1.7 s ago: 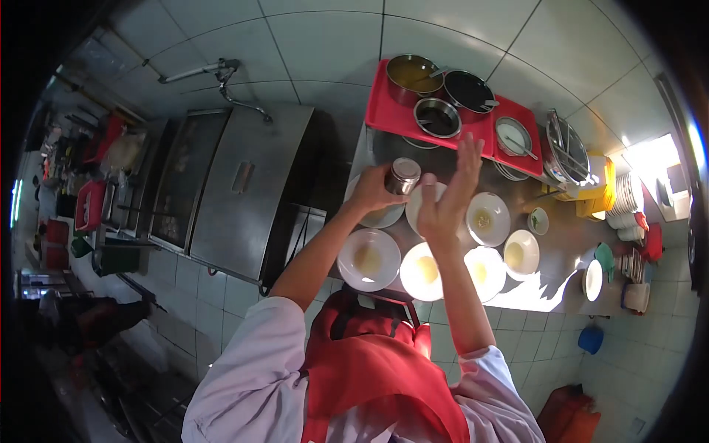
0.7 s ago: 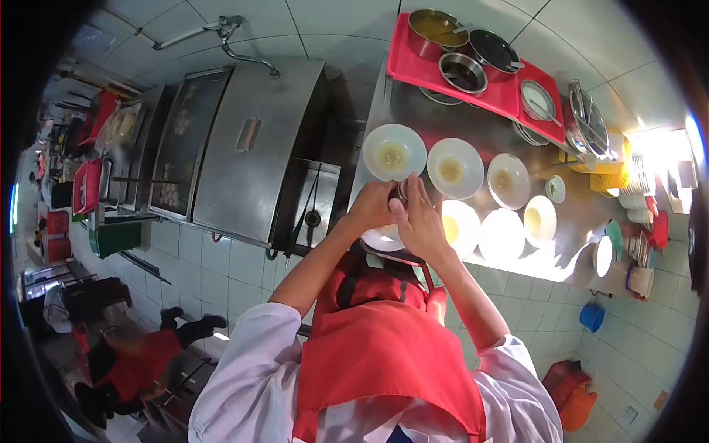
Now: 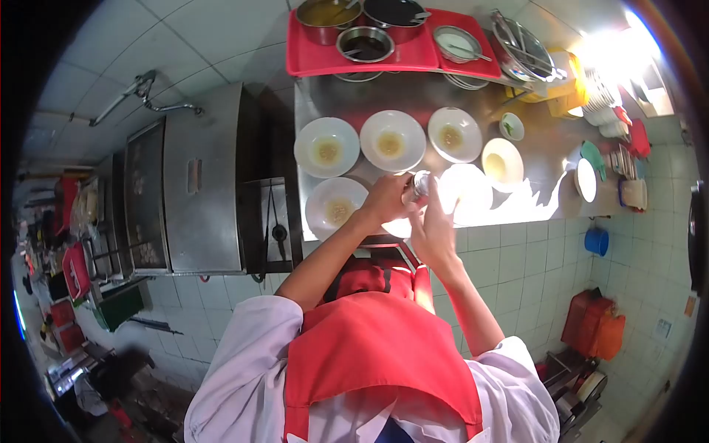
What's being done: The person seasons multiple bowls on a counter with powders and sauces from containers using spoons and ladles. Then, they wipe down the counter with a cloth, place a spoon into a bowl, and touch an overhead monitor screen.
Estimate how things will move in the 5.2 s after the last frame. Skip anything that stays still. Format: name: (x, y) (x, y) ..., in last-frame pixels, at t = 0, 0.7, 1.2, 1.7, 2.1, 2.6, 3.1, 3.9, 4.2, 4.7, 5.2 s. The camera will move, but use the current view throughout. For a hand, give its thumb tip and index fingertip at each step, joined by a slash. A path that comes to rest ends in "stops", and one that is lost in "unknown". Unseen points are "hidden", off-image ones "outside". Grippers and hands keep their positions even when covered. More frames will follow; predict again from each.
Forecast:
small metal seasoning shaker: (420, 185) (485, 187) (479, 174) (501, 44) (485, 29) (471, 17) stops
large steel pot of dark sauce: (393, 16) (393, 16) (393, 16) (393, 16) (393, 16) (391, 12) (394, 10) (423, 63) (386, 110) (329, 145) (303, 155)
small metal sauce ladle: (421, 17) (421, 17) (421, 17) (421, 17) (421, 17) (421, 17) (421, 17) (458, 67) (426, 114) (357, 140) (336, 146)
left hand: (417, 206)/(413, 184) (481, 203)/(479, 185) (484, 195)/(475, 178) (442, 103)/(455, 119) (311, 184)/(326, 183) (282, 228)/(291, 220) (281, 224)/(291, 217) (393, 69)/(405, 85) (362, 130)/(368, 138) (309, 171)/(320, 169) (286, 182)/(295, 182)
right hand: (416, 203)/(446, 173) (513, 191)/(542, 176) (509, 186)/(527, 173) (505, 55)/(526, 43) (464, 19)/(476, 12) (410, 20)/(413, 27) (416, 13)/(421, 23) (464, 71)/(459, 80) (428, 125)/(433, 131) (381, 131)/(379, 128) (354, 141)/(355, 143)

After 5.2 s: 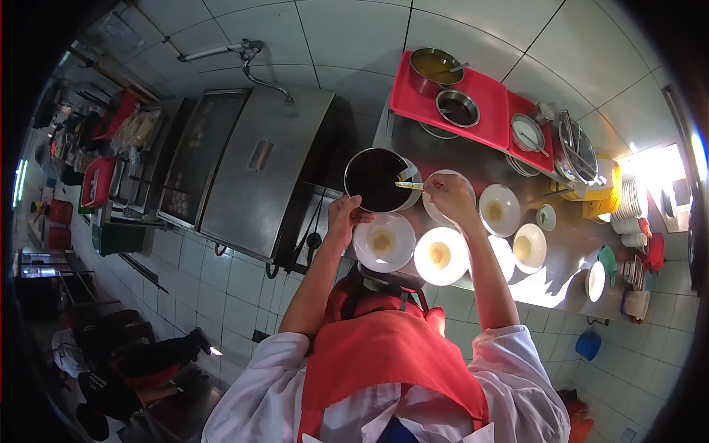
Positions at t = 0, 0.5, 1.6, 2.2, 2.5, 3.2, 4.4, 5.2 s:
large steel pot of dark sauce: (380, 181) (381, 182) (342, 173) (396, 176) (425, 177) (409, 169) (480, 196) (461, 191)
small metal sauce ladle: (410, 185) (407, 180) (414, 192) (437, 183) (451, 198) (475, 206) (501, 218) (518, 222)
left hand: (358, 197)/(363, 200) (357, 198)/(361, 202) (323, 191)/(333, 193) (376, 188)/(378, 193) (406, 188)/(410, 193) (391, 180)/(394, 185) (463, 200)/(463, 205) (444, 196)/(446, 202)
right hand: (428, 186)/(427, 188) (426, 176)/(424, 177) (431, 203)/(427, 197) (465, 194)/(463, 193) (477, 203)/(475, 204) (496, 216)/(490, 220) (526, 229)/(521, 228) (526, 238)/(527, 237)

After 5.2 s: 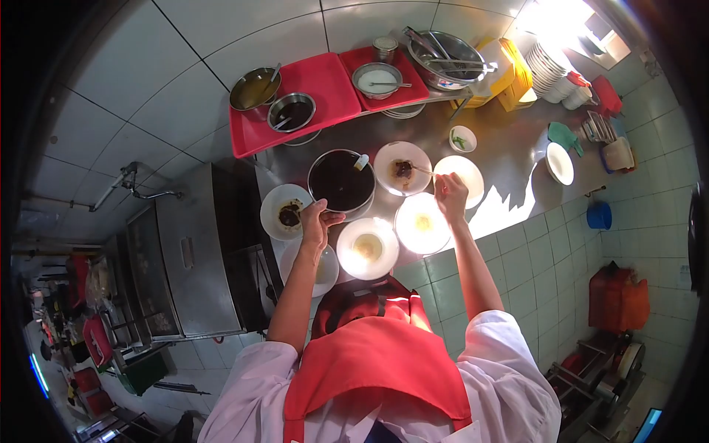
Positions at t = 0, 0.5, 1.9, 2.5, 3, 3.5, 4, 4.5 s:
large steel pot of dark sauce: (341, 183) (342, 188) (386, 197) (397, 203) (387, 200) (373, 197) (361, 209) (355, 219)
small metal sauce ladle: (421, 169) (412, 154) (418, 204) (428, 214) (436, 217) (446, 234) (422, 236) (385, 240)
left hand: (323, 200)/(332, 202) (324, 207)/(329, 208) (360, 210)/(367, 208) (371, 216)/(378, 213) (363, 213)/(369, 213) (350, 212)/(357, 215) (337, 222)/(346, 224) (332, 233)/(339, 234)
right hand: (438, 180)/(439, 179) (442, 161)/(439, 156) (425, 221)/(427, 223) (434, 223)/(436, 223) (460, 221)/(461, 218) (458, 243)/(458, 240) (441, 258)/(440, 253) (399, 242)/(405, 245)

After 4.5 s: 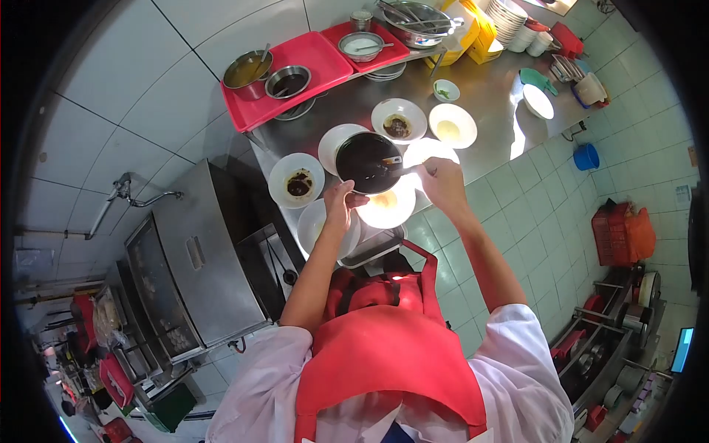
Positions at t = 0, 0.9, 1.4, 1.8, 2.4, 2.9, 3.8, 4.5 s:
large steel pot of dark sauce: (369, 164) (321, 177) (310, 188) (296, 198) (268, 201) (282, 183) (356, 89) (339, 33)
small metal sauce ladle: (405, 171) (397, 206) (346, 192) (335, 197) (342, 220) (348, 219) (386, 81) (364, 25)
left hand: (350, 181)/(355, 184) (303, 199)/(314, 202) (297, 212)/(305, 214) (289, 222)/(296, 222) (262, 225)/(270, 225) (268, 210)/(276, 213) (337, 108)/(345, 112) (331, 46)/(339, 54)
right hand: (420, 168)/(425, 173) (413, 215)/(411, 212) (369, 189)/(372, 187) (352, 188)/(353, 189) (359, 220)/(359, 217) (379, 229)/(369, 222) (394, 87)/(407, 92) (500, 106)/(499, 107)

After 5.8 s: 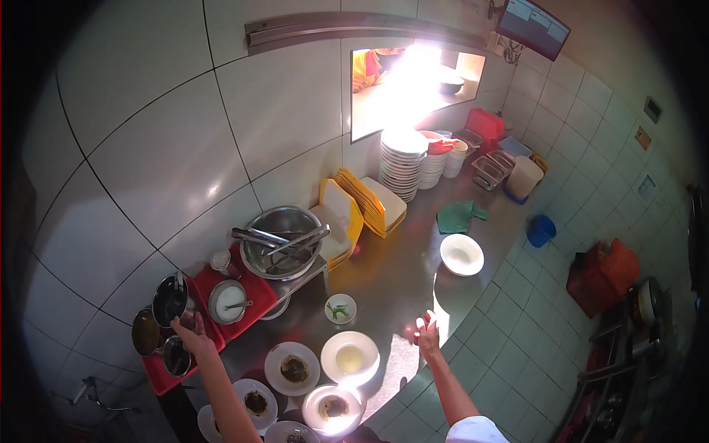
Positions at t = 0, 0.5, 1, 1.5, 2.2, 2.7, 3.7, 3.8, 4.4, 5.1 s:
left hand: (172, 315)/(183, 315) (175, 311)/(185, 313) (176, 311)/(186, 313) (177, 312)/(187, 316) (174, 317)/(175, 313) (435, 232)/(409, 221) (450, 209)/(448, 210) (451, 210)/(449, 210) (451, 223)/(448, 220) (451, 207)/(443, 201)
right hand: (419, 321)/(425, 312) (415, 327)/(424, 316) (418, 323)/(424, 316) (415, 326)/(425, 314) (409, 338)/(422, 320) (479, 212)/(483, 194) (457, 222)/(455, 203) (457, 222)/(455, 202) (457, 220)/(456, 197) (455, 213)/(455, 197)

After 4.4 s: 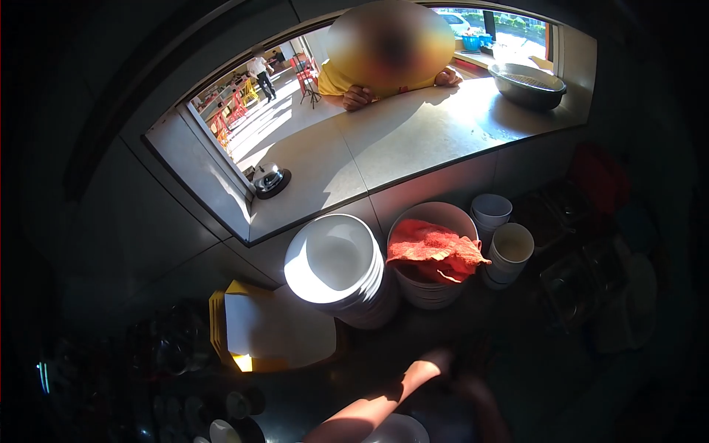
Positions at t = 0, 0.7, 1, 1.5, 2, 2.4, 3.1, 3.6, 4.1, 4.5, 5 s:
green cleaning cloth: (468, 357) (455, 349) (457, 349) (456, 353) (457, 345) (439, 373) (439, 373) (439, 373) (439, 373) (439, 373) (449, 373)
left hand: (451, 367)/(456, 356) (453, 353)/(450, 335) (451, 347)/(452, 339) (435, 370)/(450, 349) outside outside outside outside outside outside outside
right hand: (445, 381)/(473, 338) (455, 363)/(472, 336) (469, 351)/(472, 337) (472, 336)/(473, 333) (478, 340)/(477, 327) (188, 428)/(187, 424) (128, 375)/(132, 371) (128, 383)/(130, 379) (133, 392)/(133, 388) (130, 378)/(132, 372) (416, 375)/(437, 354)

